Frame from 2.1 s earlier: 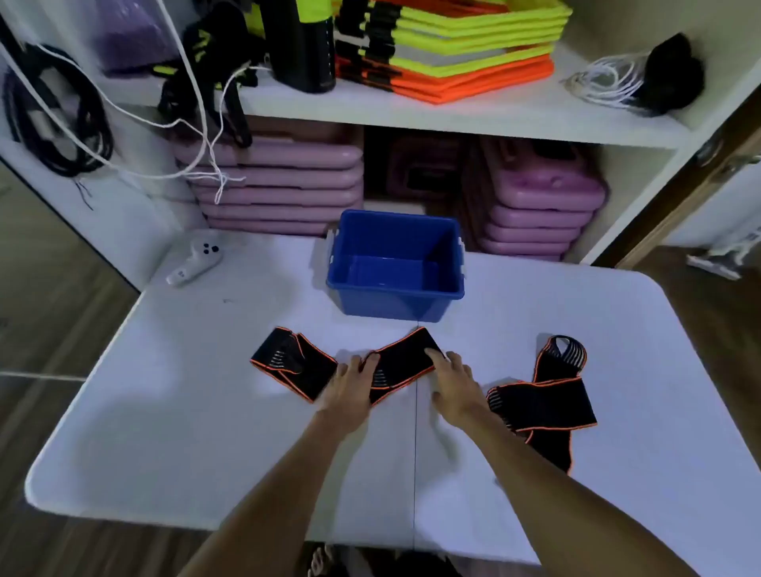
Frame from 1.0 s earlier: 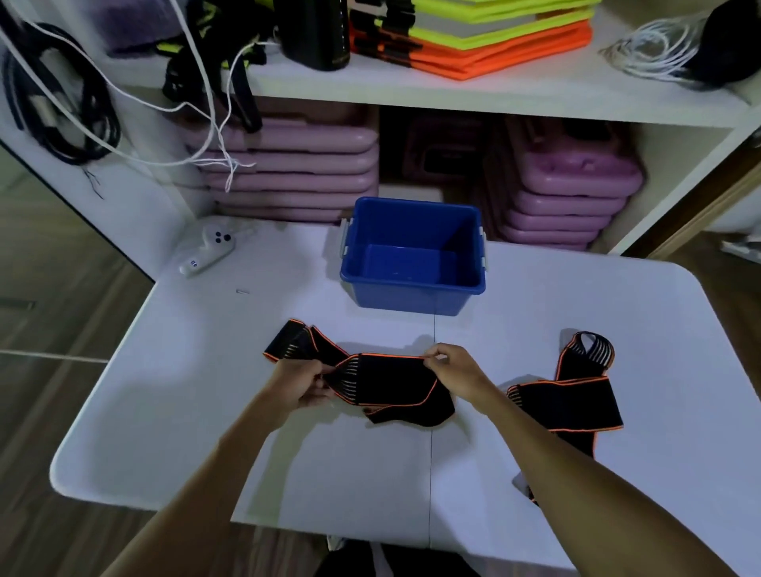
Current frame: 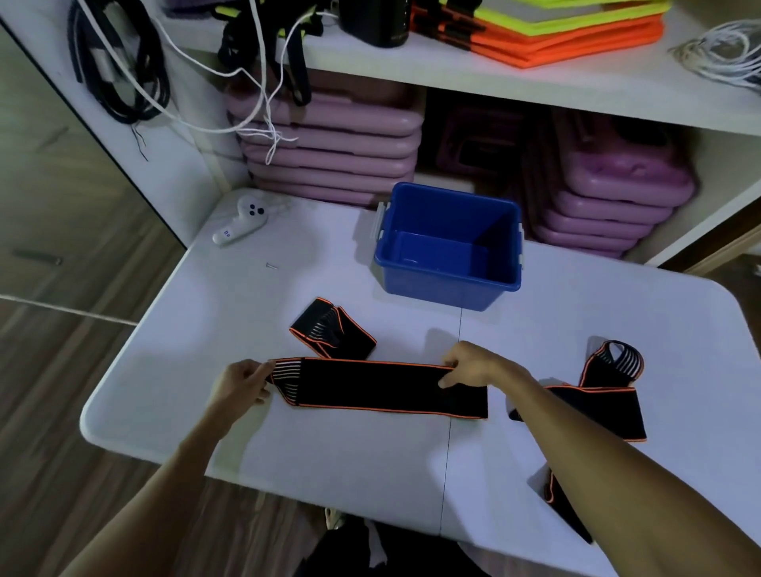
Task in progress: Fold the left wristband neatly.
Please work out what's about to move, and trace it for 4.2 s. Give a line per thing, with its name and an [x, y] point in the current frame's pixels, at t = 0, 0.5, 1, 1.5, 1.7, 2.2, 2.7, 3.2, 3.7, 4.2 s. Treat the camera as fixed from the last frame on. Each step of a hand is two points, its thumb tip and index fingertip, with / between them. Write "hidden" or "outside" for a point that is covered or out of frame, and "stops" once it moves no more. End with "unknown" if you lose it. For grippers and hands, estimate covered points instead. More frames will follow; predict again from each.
black wrist wrap with orange trim: [378, 388] [364, 387] [361, 396] [361, 396] [361, 396] [361, 396] [361, 396] [361, 396] [366, 399] [351, 386]
black wrist wrap with orange trim: [333, 331] [333, 331] [341, 333] [340, 330] [341, 307] [373, 377] [357, 377] [353, 381] [364, 381] [351, 377]
left hand: [272, 362]/[271, 381] [261, 366]/[259, 368] [316, 349]/[332, 315] [326, 303]/[329, 294] [274, 273]/[284, 268] [294, 356]/[296, 355] [296, 358]/[285, 357] [261, 365]/[263, 348] [253, 361]/[256, 345] [236, 351]/[252, 335]
right hand: [441, 385]/[450, 386] [429, 402]/[429, 368] [378, 352]/[391, 347] [365, 332]/[370, 334] [395, 298]/[396, 297] [445, 370]/[432, 368] [363, 407]/[376, 372] [392, 381]/[389, 355] [467, 396]/[466, 381] [420, 433]/[420, 386]

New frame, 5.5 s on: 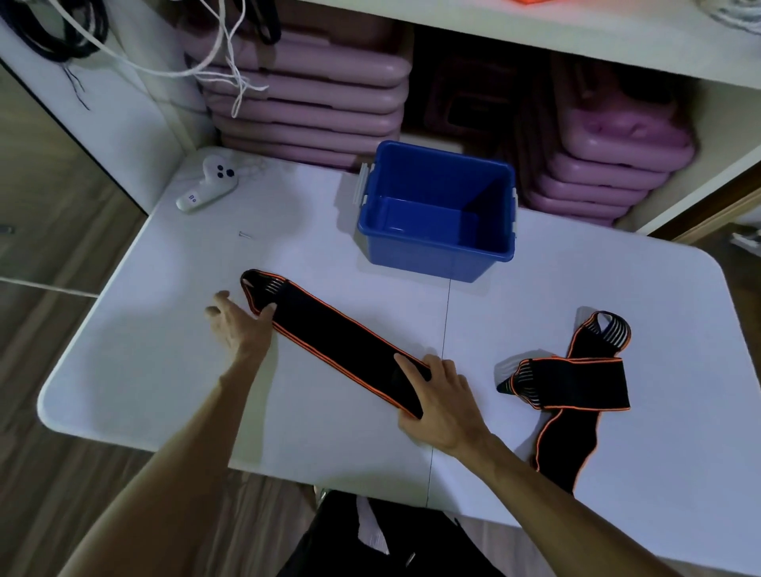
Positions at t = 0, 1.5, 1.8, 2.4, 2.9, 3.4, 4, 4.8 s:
black wrist wrap with orange trim: [339, 340] [337, 342] [329, 343] [325, 344] [321, 340] [328, 347] [324, 346] [329, 352]
left hand: [270, 306]/[231, 296] [374, 411]/[373, 382] [368, 414]/[356, 375] [384, 439]/[360, 398] [367, 414]/[355, 403] [362, 408]/[353, 393] [316, 371]/[303, 371] [326, 325]/[316, 294]
right hand: [406, 413]/[403, 357] [387, 437]/[399, 368] [405, 401]/[387, 368] [394, 405]/[377, 373] [395, 400]/[377, 380] [373, 389]/[377, 390] [356, 373]/[360, 360] [359, 374]/[353, 345]

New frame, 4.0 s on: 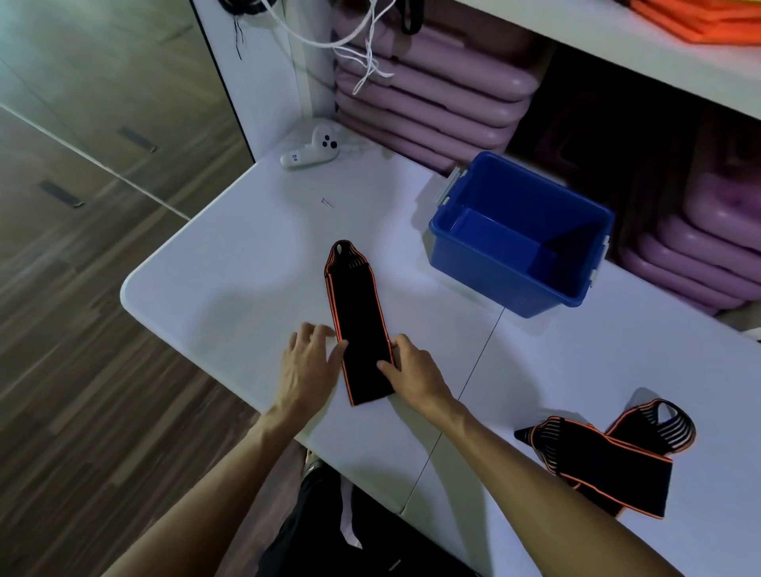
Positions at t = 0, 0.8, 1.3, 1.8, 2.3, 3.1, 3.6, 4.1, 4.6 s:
left hand: [344, 343]/[333, 339] [368, 306]/[369, 274] [357, 358]/[352, 342] [359, 359]/[361, 344] [366, 423]/[361, 373] [346, 332]/[339, 329] [341, 357]/[346, 336] [349, 364]/[348, 337] [348, 319]/[340, 304]
right hand: [380, 360]/[388, 350] [382, 362]/[386, 333] [378, 360]/[385, 330] [386, 371]/[381, 337] [389, 415]/[381, 353] [378, 343]/[396, 353] [377, 353]/[369, 330] [382, 364]/[373, 328] [374, 331]/[380, 307]

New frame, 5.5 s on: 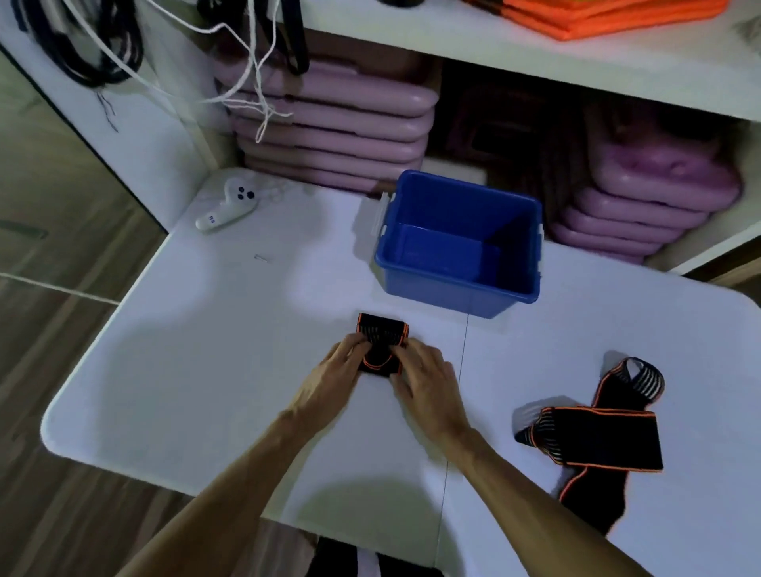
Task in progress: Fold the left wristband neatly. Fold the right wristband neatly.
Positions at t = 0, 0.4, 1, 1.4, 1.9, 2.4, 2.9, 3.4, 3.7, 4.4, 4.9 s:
black wrist wrap with orange trim: [382, 344] [396, 318] stops
black wrist wrap with orange trim: [382, 344] [396, 318] stops
black wrist wrap with orange trim: [597, 438] [597, 438] [597, 438] [597, 438] [596, 439] [662, 442] [630, 483] [613, 468] [608, 454] [612, 437] [605, 431]
black wrist wrap with orange trim: [598, 479] [598, 479] [598, 479] [598, 479] [598, 479] [598, 479] [598, 479] outside outside [738, 472] [726, 465]
left hand: [358, 367]/[370, 346] [368, 338]/[386, 316] [444, 399]/[455, 374] [540, 469]/[550, 417] [529, 424]/[541, 419] [671, 330]/[686, 327] [664, 374]/[668, 378] [648, 350]/[657, 346] [641, 333]/[639, 336] [615, 369]/[599, 346] [604, 353]/[604, 342]
right hand: [398, 374]/[393, 348] [413, 350]/[409, 315] [477, 403]/[490, 373] [594, 466]/[605, 441] [637, 483]/[640, 411] [629, 493]/[644, 488] [646, 520]/[633, 511] [607, 530]/[630, 509] [608, 524]/[640, 512] [563, 505]/[647, 496] [550, 507]/[633, 495]

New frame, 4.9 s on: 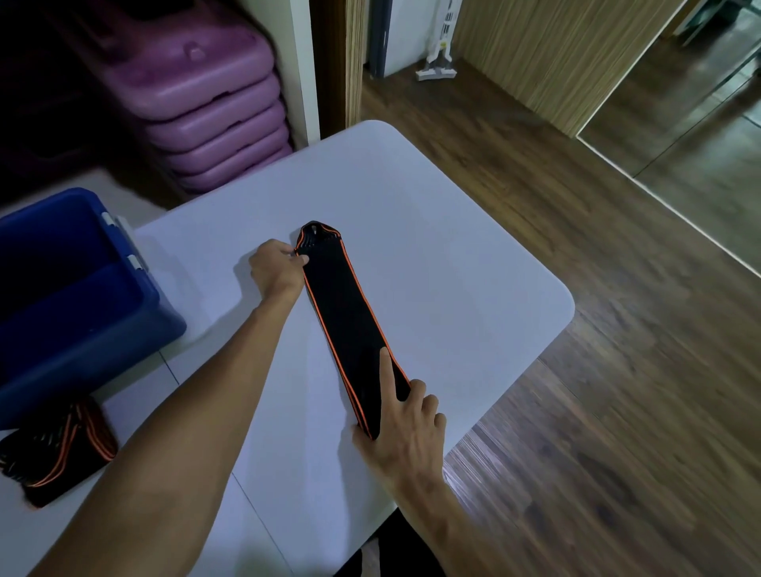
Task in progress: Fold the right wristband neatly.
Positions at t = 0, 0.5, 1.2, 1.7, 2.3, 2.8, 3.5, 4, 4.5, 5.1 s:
left hand: [306, 261]/[295, 255] [321, 267]/[309, 242] [330, 315]/[319, 296] [314, 276]/[305, 261] [345, 436]/[359, 400] [360, 438]/[360, 399] [361, 384]/[353, 363] [353, 367]/[353, 370] [347, 360]/[341, 344] [352, 301]/[354, 283]
right hand: [352, 435]/[391, 357] [352, 420]/[396, 373] [352, 430]/[399, 381] [353, 438]/[394, 383] [352, 443]/[381, 383] [400, 420]/[389, 394] [385, 375]/[383, 369] [382, 358]/[371, 351] [385, 355]/[377, 340] [367, 402]/[376, 366]

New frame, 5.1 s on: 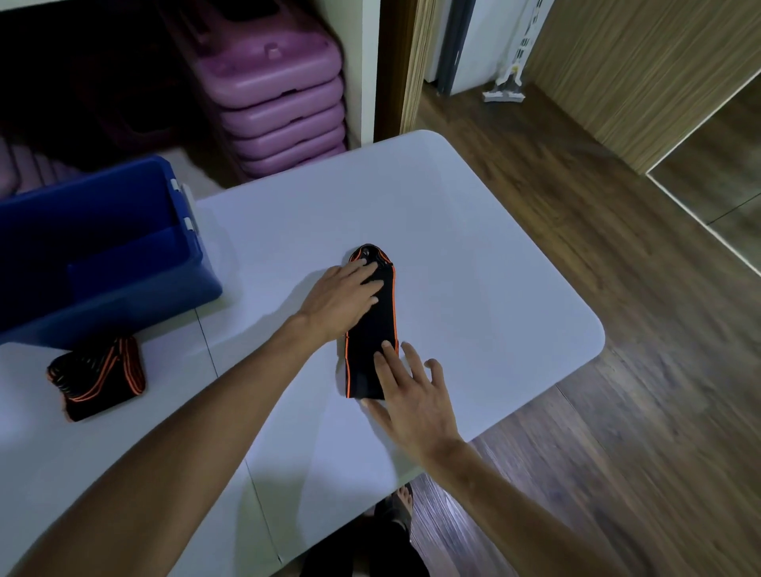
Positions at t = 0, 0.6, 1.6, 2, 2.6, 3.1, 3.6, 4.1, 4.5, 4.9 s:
left hand: [372, 293]/[378, 277] [376, 295]/[369, 266] [350, 365]/[358, 341] [366, 402]/[356, 377] [363, 359]/[357, 355] [363, 324]/[346, 336] [353, 377]/[362, 337] [370, 339]/[363, 328] [372, 308]/[359, 307] [348, 341]/[358, 309]
right hand: [369, 391]/[385, 359] [372, 394]/[376, 360] [400, 368]/[384, 344] [401, 388]/[388, 373] [391, 362]/[387, 357] [389, 332]/[405, 335] [387, 385]/[397, 350] [405, 342]/[403, 331] [396, 316]/[399, 307] [389, 341]/[371, 318]

